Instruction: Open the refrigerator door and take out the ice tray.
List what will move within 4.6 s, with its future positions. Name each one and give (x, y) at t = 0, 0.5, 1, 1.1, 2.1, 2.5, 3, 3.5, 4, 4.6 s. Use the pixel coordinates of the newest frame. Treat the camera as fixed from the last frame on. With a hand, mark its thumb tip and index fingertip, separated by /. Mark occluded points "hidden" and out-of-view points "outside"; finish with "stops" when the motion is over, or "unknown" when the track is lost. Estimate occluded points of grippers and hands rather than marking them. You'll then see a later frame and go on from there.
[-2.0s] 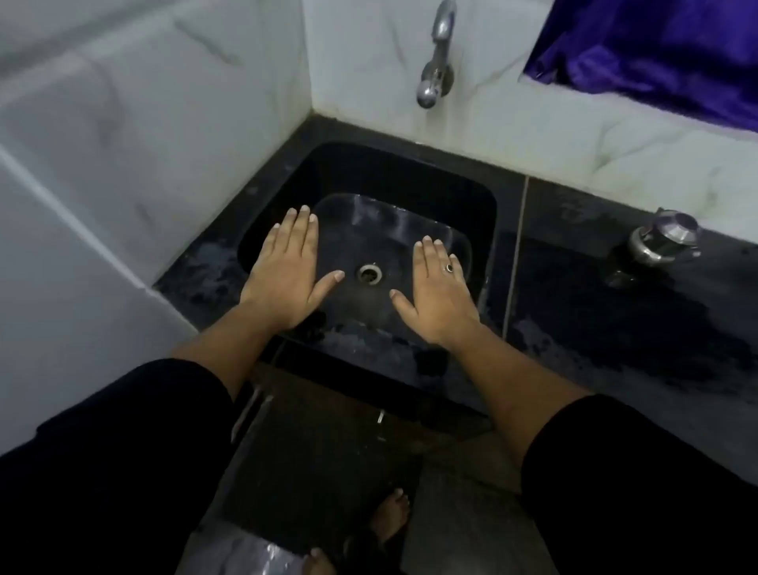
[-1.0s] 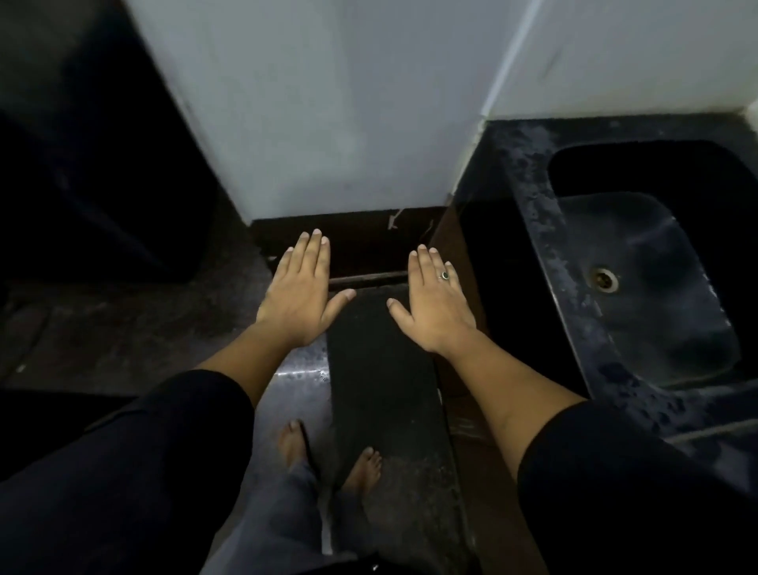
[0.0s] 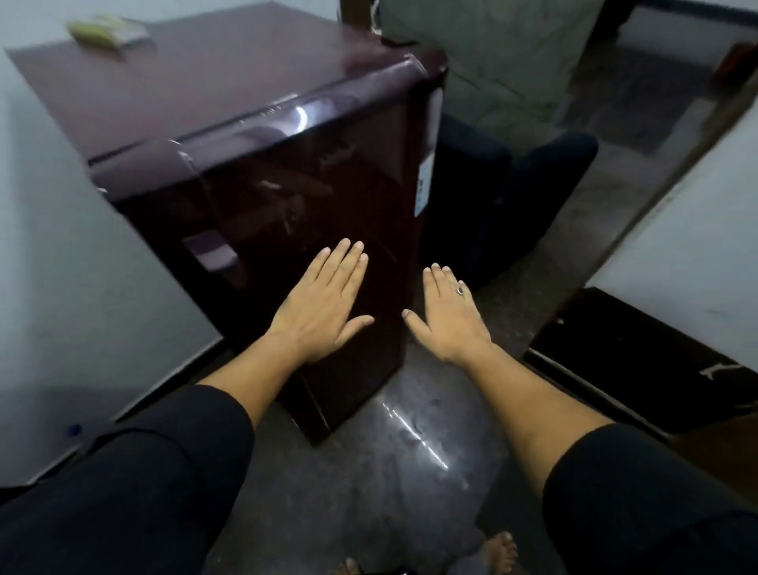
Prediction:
maroon refrigerator door: (320, 243) (320, 243) (325, 259) (328, 258) (435, 311) (474, 294) (479, 289) (459, 234) stops
left hand: (371, 311)/(355, 251) (245, 195)/(205, 96) (170, 178)/(153, 124) (170, 179)/(153, 123) (614, 310)/(574, 227) (714, 320)/(686, 225) (744, 309)/(725, 209) (573, 298)/(546, 224) (349, 251)/(318, 199) (286, 214)/(250, 178)
right hand: (406, 307)/(430, 266) (243, 260)/(255, 243) (205, 250)/(220, 284) (204, 249)/(218, 283) (595, 302)/(568, 314) outside outside (616, 321)/(617, 254) (410, 251)/(404, 209) (336, 203)/(337, 180)

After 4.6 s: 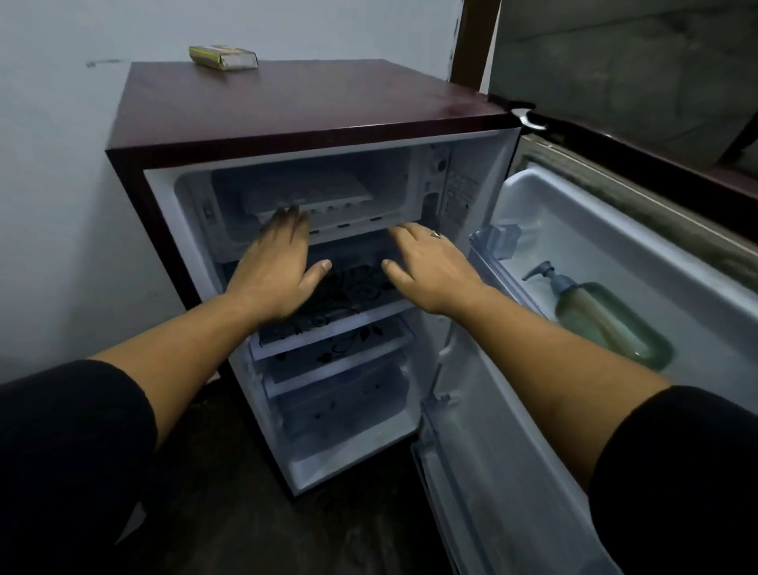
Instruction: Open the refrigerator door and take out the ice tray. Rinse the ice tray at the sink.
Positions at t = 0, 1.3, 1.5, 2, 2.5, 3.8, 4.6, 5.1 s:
white ice tray: (308, 197) (323, 197) (326, 203) (345, 224) (348, 310) outside hidden hidden
left hand: (327, 259)/(300, 211) (282, 185)/(260, 193) (278, 185)/(268, 193) (278, 219)/(280, 225) (256, 324)/(272, 298) outside outside unknown
right hand: (389, 260)/(398, 234) (367, 188)/(371, 190) (376, 192)/(379, 190) (416, 226)/(410, 229) (456, 326)/(430, 322) outside unknown

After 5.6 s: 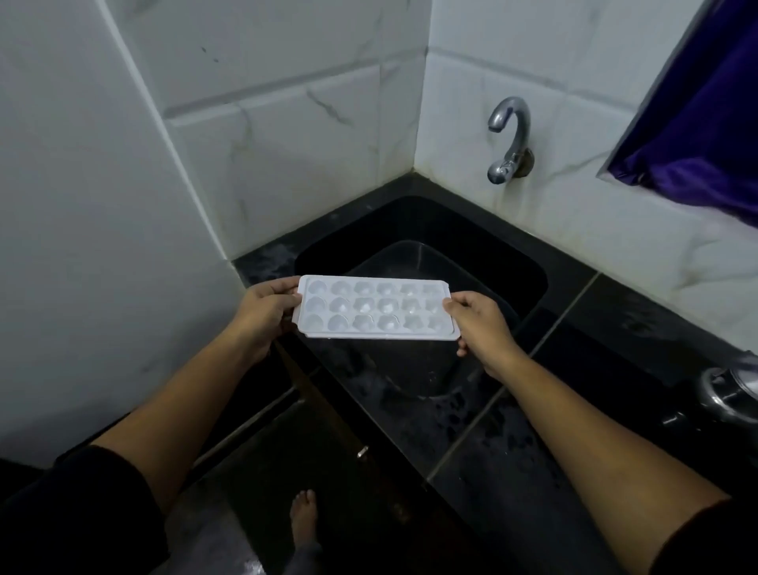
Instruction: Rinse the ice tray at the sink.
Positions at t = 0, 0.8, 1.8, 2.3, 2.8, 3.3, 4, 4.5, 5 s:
white ice tray: (377, 308) (401, 268) (431, 239) (422, 251) (422, 222) (420, 221) (419, 228) (419, 230) (427, 226)
left hand: (298, 301)/(312, 286) (354, 236)/(366, 231) (377, 220)/(379, 211) (385, 219)/(394, 223) (393, 189)/(405, 200) (389, 174)/(401, 193) (391, 182)/(402, 202) (390, 185)/(401, 206) (395, 190)/(407, 206)
right hand: (448, 298)/(442, 303) (463, 286)/(457, 283) (497, 269)/(485, 258) (472, 277)/(462, 280) (470, 244)/(469, 237) (506, 168)/(503, 183) (501, 163)/(505, 176) (480, 217)/(471, 225) (476, 238)/(467, 238)

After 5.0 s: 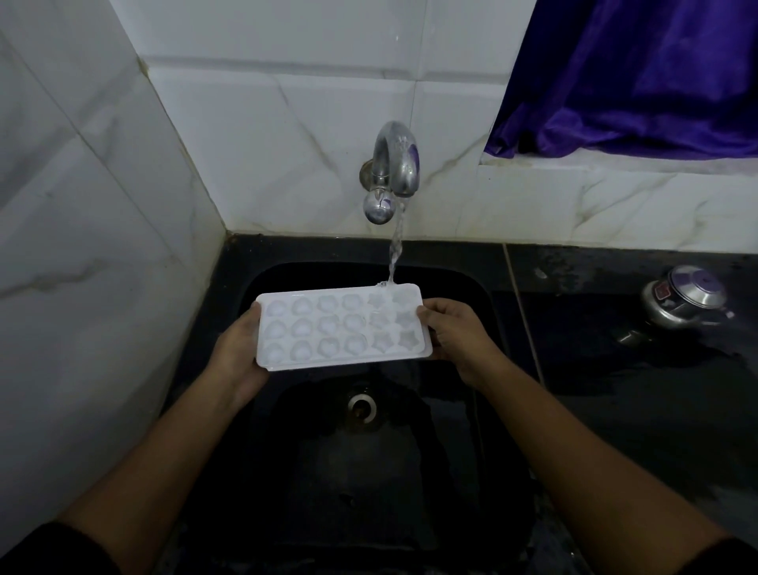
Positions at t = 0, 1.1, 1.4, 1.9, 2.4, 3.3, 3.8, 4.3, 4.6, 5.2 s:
white ice tray: (343, 326) (440, 296) (401, 291) (341, 304) (350, 282) (428, 307) (338, 334) (327, 338) (344, 329) (345, 331)
left hand: (258, 302)/(286, 306) (359, 269)/(380, 275) (321, 267)/(347, 272) (256, 283)/(285, 286) (271, 263)/(301, 265) (351, 278)/(381, 287) (256, 308)/(287, 313) (236, 318)/(270, 322) (257, 305)/(287, 312) (260, 303)/(292, 311)
right hand: (420, 310)/(407, 313) (514, 287)/(501, 291) (476, 279)/(465, 283) (413, 284)/(402, 292) (422, 265)/(412, 270) (500, 300)/(488, 306) (396, 320)/(399, 298) (385, 293)/(388, 298) (399, 214)/(395, 224) (387, 209)/(376, 220)

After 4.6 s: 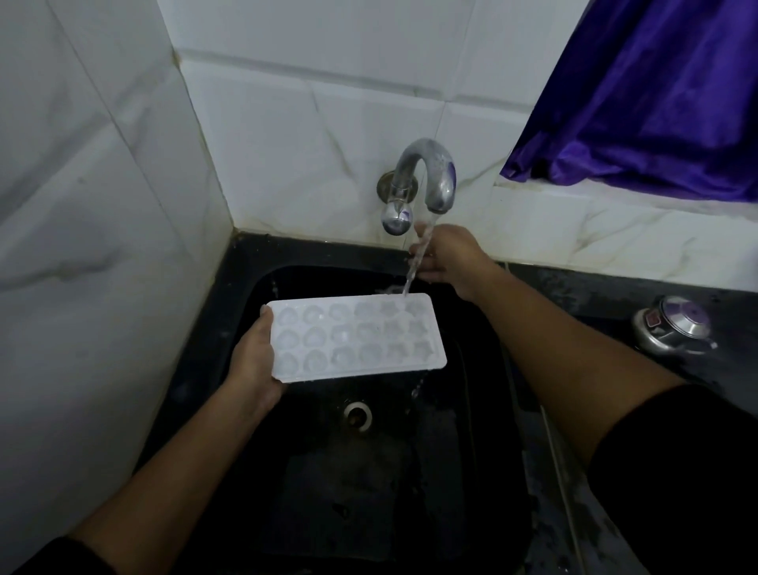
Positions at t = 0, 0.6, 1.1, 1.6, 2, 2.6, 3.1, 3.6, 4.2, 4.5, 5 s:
white ice tray: (356, 337) (357, 339) (358, 351) (358, 360) (357, 367) (363, 380) (364, 384) (357, 386) (376, 390) (386, 399) (392, 402)
left hand: (271, 307)/(301, 316) (274, 306)/(306, 316) (271, 317)/(306, 324) (265, 326)/(301, 332) (259, 331)/(295, 338) (261, 343)/(300, 346) (263, 348)/(302, 353) (253, 356)/(296, 359) (274, 364)/(310, 367) (281, 378)/(315, 376) (293, 386)/(320, 385)
right hand: (418, 227)/(411, 237) (405, 222)/(394, 231) (405, 341)/(414, 324) (393, 351)/(409, 331) (393, 358)/(417, 336) (412, 360)/(422, 350) (412, 366)/(423, 358) (407, 361)/(414, 358) (422, 356)/(426, 357) (427, 365)/(433, 358) (433, 352)/(436, 370)

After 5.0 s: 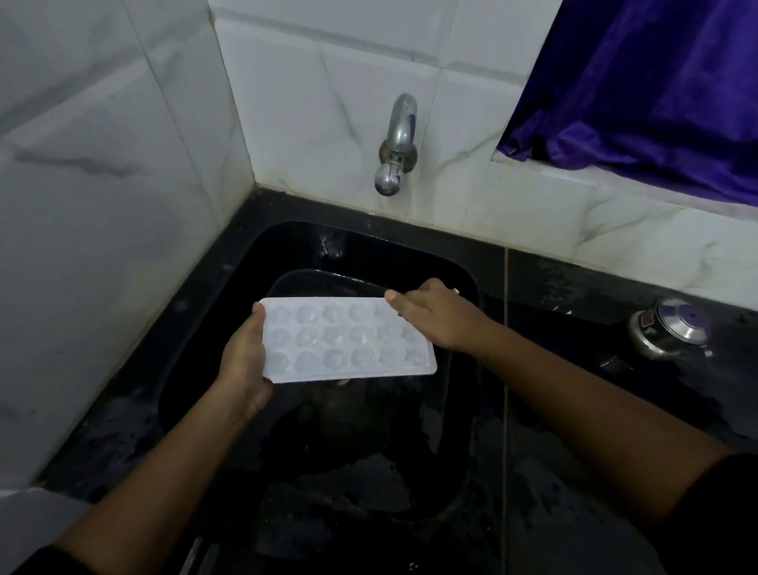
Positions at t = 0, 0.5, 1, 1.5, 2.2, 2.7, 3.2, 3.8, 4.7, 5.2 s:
white ice tray: (347, 338) (350, 326) (348, 321) (343, 331) (316, 319) (314, 312) stops
left hand: (259, 303)/(287, 313) (264, 297)/(292, 306) (259, 296)/(294, 303) (252, 294)/(287, 305) (236, 277)/(270, 290) (240, 271)/(273, 284) stops
right hand: (389, 296)/(397, 321) (388, 303)/(396, 306) (392, 298)/(395, 300) (384, 294)/(396, 312) (355, 297)/(375, 303) (352, 302)/(375, 297) (356, 270)/(367, 303) (346, 288)/(370, 292) (349, 289)/(374, 297) (356, 270)/(367, 305)

